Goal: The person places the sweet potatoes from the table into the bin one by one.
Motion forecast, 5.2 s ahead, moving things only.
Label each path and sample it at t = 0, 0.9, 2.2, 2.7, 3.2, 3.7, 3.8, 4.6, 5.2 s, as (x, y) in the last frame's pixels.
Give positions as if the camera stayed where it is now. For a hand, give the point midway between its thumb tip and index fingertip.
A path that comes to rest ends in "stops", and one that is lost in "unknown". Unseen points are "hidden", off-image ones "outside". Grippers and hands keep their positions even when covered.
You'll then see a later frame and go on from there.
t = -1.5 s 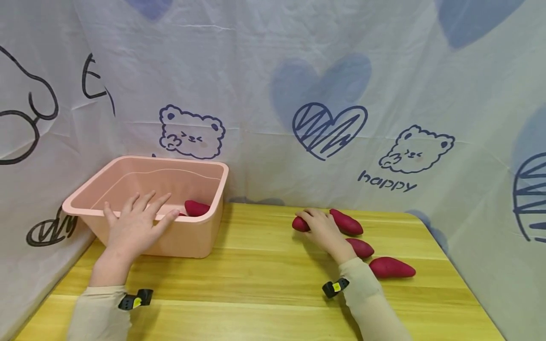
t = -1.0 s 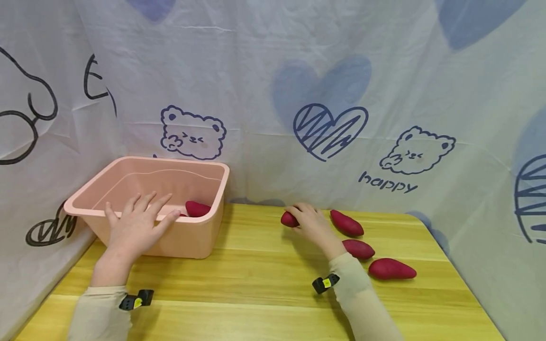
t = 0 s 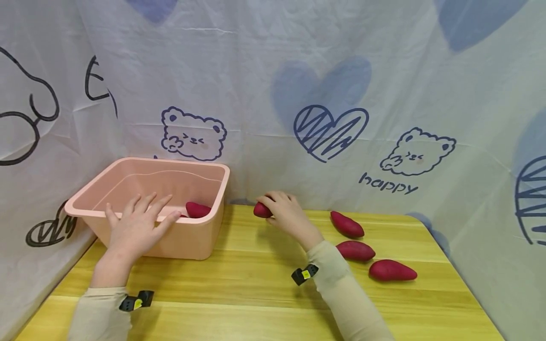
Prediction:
red sweet potato: (267, 209) (248, 201) (221, 187) (217, 181) (201, 185) (198, 185) (196, 184) (191, 186) (188, 191)
right hand: (260, 207) (242, 199) (217, 185) (214, 181) (195, 186) (192, 187) (191, 185) stops

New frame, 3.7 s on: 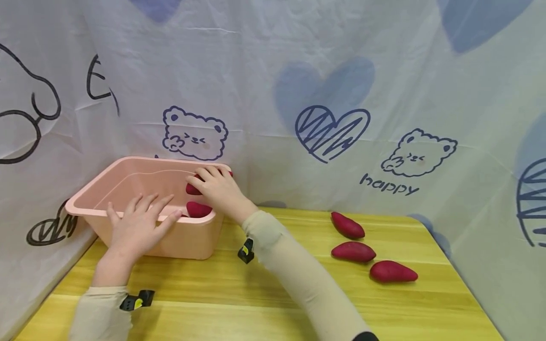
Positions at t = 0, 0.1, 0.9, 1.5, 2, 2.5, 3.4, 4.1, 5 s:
red sweet potato: (199, 185) (198, 184) (192, 186) (190, 191) (192, 214) stops
right hand: (193, 187) (192, 185) (188, 184) (189, 183) (191, 183) (193, 183) (203, 181) (222, 186) (254, 192)

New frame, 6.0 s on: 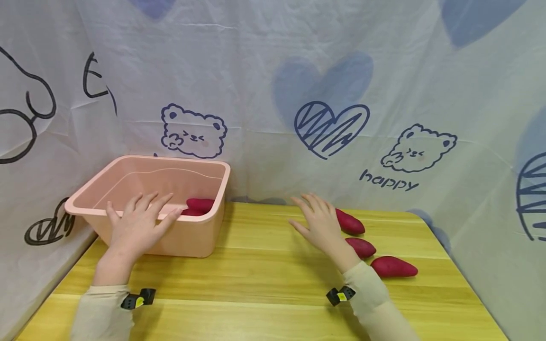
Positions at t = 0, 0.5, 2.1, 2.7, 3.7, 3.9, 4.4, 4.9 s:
red sweet potato: (358, 247) (358, 247) (358, 247) (351, 248) (347, 245) (343, 244) (337, 239) (324, 230)
right hand: (289, 208) (304, 219) (327, 234) (331, 240) (332, 239) (328, 238) (320, 233) (310, 225)

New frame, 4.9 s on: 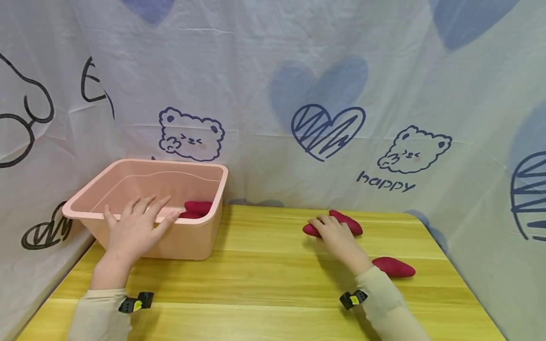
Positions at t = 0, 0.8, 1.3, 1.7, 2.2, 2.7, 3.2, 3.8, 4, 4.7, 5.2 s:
red sweet potato: (321, 230) (298, 219) (281, 212) (269, 208) (256, 202) (238, 193) (221, 187) (206, 182) (199, 180) (185, 178) (184, 183)
right hand: (308, 227) (287, 215) (271, 208) (261, 205) (248, 199) (231, 191) (216, 184) (202, 179) (196, 177) (185, 175) (183, 179)

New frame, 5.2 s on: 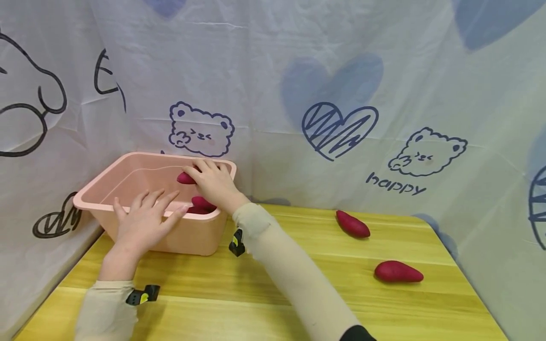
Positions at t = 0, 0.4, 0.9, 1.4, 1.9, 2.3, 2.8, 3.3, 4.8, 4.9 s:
red sweet potato: (193, 178) (194, 178) (175, 204) hidden hidden hidden hidden hidden hidden hidden
right hand: (192, 174) (193, 176) (194, 176) (196, 176) (200, 173) (201, 172) (204, 175) (221, 179) (267, 196) (271, 197)

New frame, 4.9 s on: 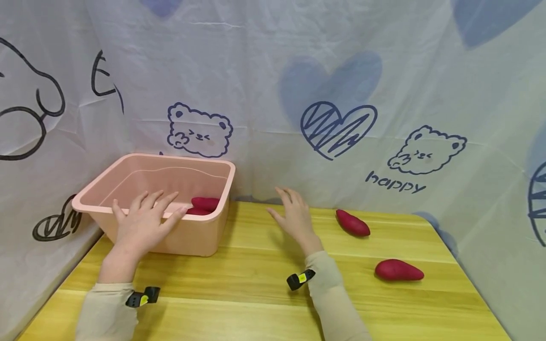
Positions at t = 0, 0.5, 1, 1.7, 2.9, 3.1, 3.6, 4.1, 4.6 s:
red sweet potato: (353, 223) (353, 223) (353, 223) (353, 223) (351, 221) (351, 221) (347, 216) (340, 211) (335, 205)
right hand: (271, 197) (295, 196) (311, 198) (327, 204) (340, 213) (341, 213) (336, 207) (330, 203) (325, 198)

